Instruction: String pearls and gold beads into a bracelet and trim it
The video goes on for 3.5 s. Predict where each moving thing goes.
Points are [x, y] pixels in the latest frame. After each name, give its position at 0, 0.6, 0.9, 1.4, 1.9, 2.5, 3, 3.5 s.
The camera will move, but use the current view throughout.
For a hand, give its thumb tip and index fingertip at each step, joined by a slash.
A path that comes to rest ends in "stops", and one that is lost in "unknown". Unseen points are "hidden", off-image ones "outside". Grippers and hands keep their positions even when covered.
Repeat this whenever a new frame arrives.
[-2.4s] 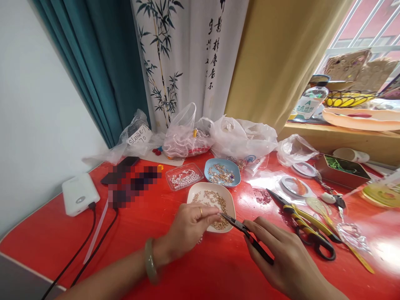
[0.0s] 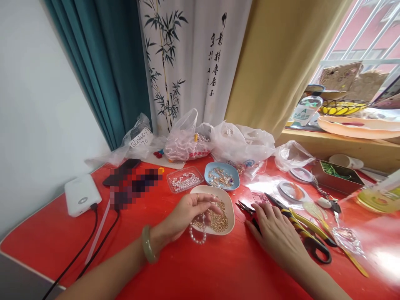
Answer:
pearl and gold bead bracelet: [198, 231] [204, 264] [203, 260] [206, 255] [208, 251] [206, 248] [205, 248] [203, 244]
left hand: [213, 203]/[217, 203] [233, 239]/[237, 238] [226, 235]/[231, 227] [232, 249]/[236, 239] [221, 232]/[224, 234] [219, 228]/[224, 228] [218, 222]/[222, 222] [203, 189]/[206, 189]
right hand: [250, 218]/[254, 207] [222, 247]/[224, 257] [231, 236]/[232, 242] [233, 241]/[228, 247] [229, 184]/[225, 188] [219, 172]/[217, 175] [216, 175]/[216, 173] [229, 203]/[231, 207]

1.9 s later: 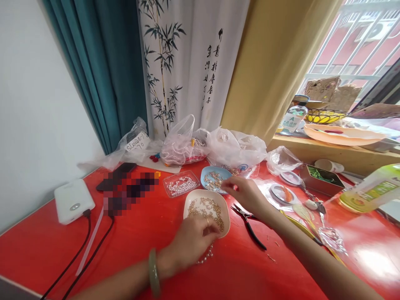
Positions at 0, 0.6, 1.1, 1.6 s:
left hand: [217, 234]/[220, 236] [215, 230]/[219, 231] [214, 225]/[218, 225] [200, 192]/[202, 192]
right hand: [224, 188]/[221, 191] [215, 175]/[212, 179] [212, 178]/[212, 176] [225, 206]/[226, 209]

